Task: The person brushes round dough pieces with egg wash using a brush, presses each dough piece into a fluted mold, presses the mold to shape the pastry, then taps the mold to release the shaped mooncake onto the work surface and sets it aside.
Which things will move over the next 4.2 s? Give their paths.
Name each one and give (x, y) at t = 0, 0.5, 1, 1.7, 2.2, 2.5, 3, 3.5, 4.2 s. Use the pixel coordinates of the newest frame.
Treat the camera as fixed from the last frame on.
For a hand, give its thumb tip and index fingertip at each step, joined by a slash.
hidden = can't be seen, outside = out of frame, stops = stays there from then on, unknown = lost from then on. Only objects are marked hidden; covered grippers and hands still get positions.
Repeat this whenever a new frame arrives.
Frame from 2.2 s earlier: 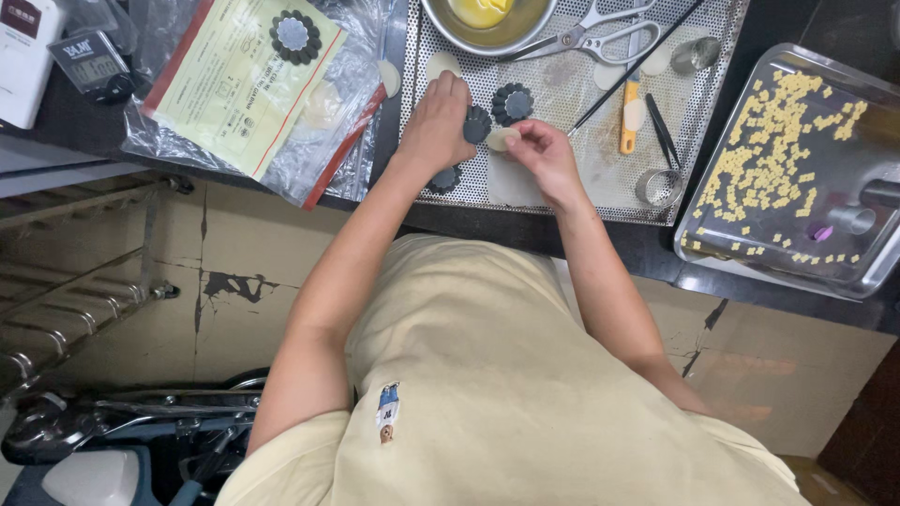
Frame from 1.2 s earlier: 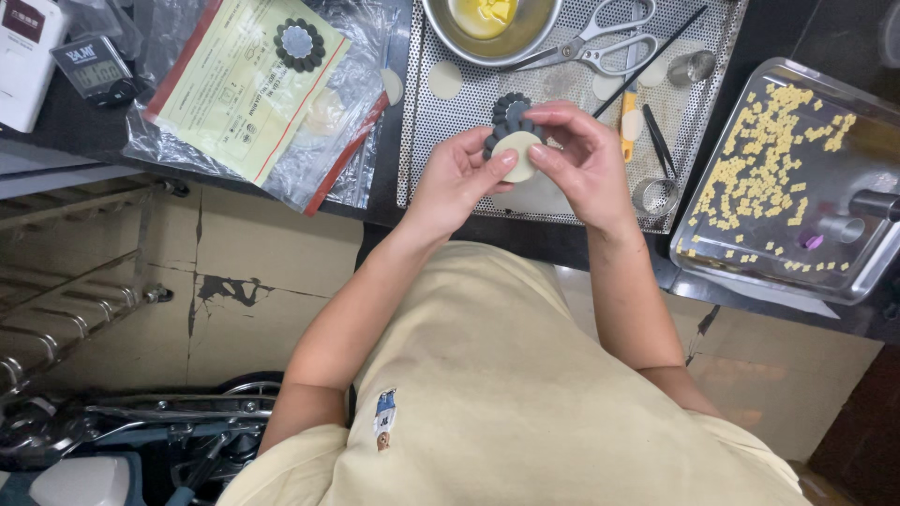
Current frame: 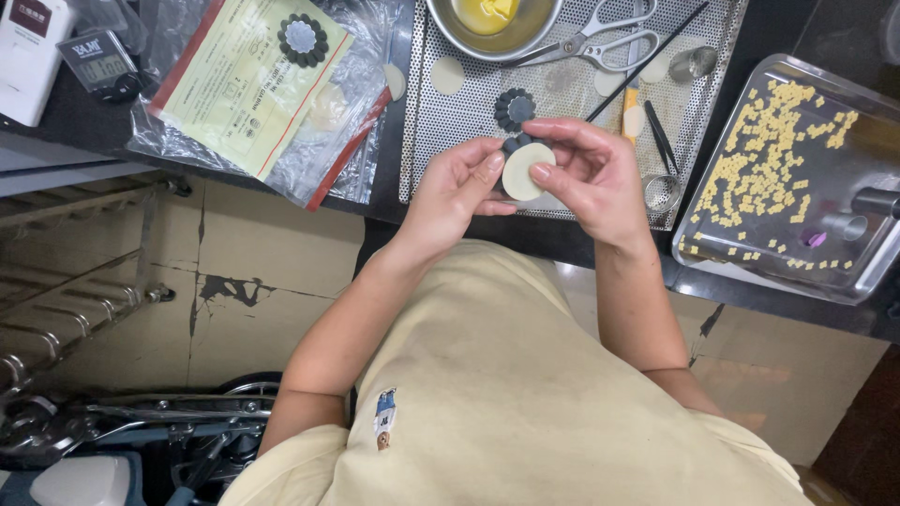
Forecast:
round dough piece: (529, 171) (511, 171) (516, 175) (518, 177) (511, 175) (504, 168) (508, 173) (503, 169) (511, 174)
dark fluted mold: (522, 156) (503, 157) (509, 160) (511, 160) (508, 155) (494, 152) stops
left hand: (497, 156)/(517, 151) (508, 160)/(510, 154) (512, 168)/(513, 158) (509, 168)/(514, 159) (481, 151)/(498, 154) (495, 168)/(498, 150) stops
right hand: (536, 172)/(532, 129) (526, 184)/(517, 131) (529, 173)/(522, 135) (530, 157)/(527, 133) (513, 190)/(518, 133) (540, 162)/(539, 152) (534, 167)/(539, 159) (535, 170)/(541, 148) (531, 173)/(538, 144)

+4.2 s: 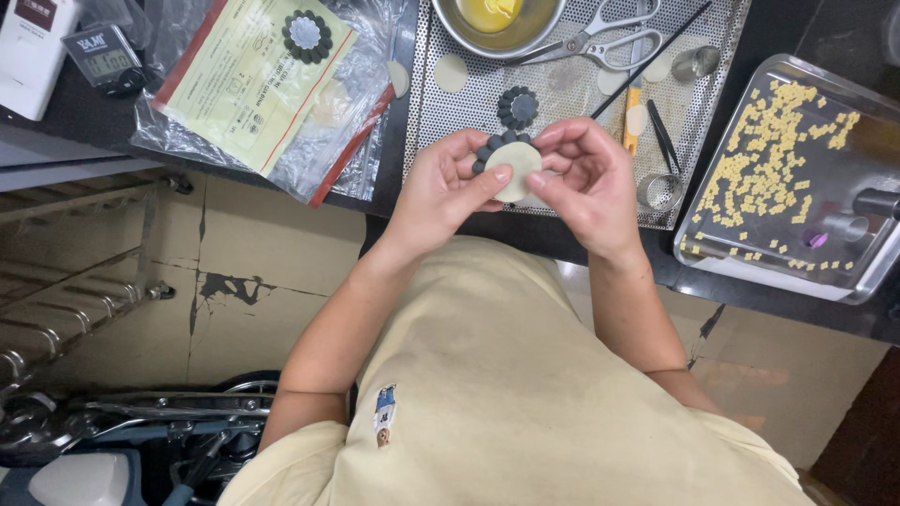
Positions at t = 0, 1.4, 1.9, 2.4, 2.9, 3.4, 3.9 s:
round dough piece: (513, 171) (481, 139) hidden hidden hidden hidden hidden
dark fluted mold: (502, 155) (470, 134) (502, 159) (544, 238) (530, 220) (508, 208) hidden
dark fluted mold: (517, 107) (534, 139) (513, 146) (543, 244) (528, 226) (507, 212) (471, 116)
left hand: (499, 167)/(503, 153) (451, 146)/(458, 128) (488, 172)/(497, 146) (525, 264)/(522, 228) (531, 261)/(524, 218) (512, 232)/(502, 201) (335, 63)/(306, 16)
right hand: (533, 170)/(540, 142) (537, 168)/(529, 111) (498, 181)/(525, 121) (536, 251)/(558, 223) (533, 251)/(547, 214) (521, 234)/(520, 203) (476, 126)/(487, 95)

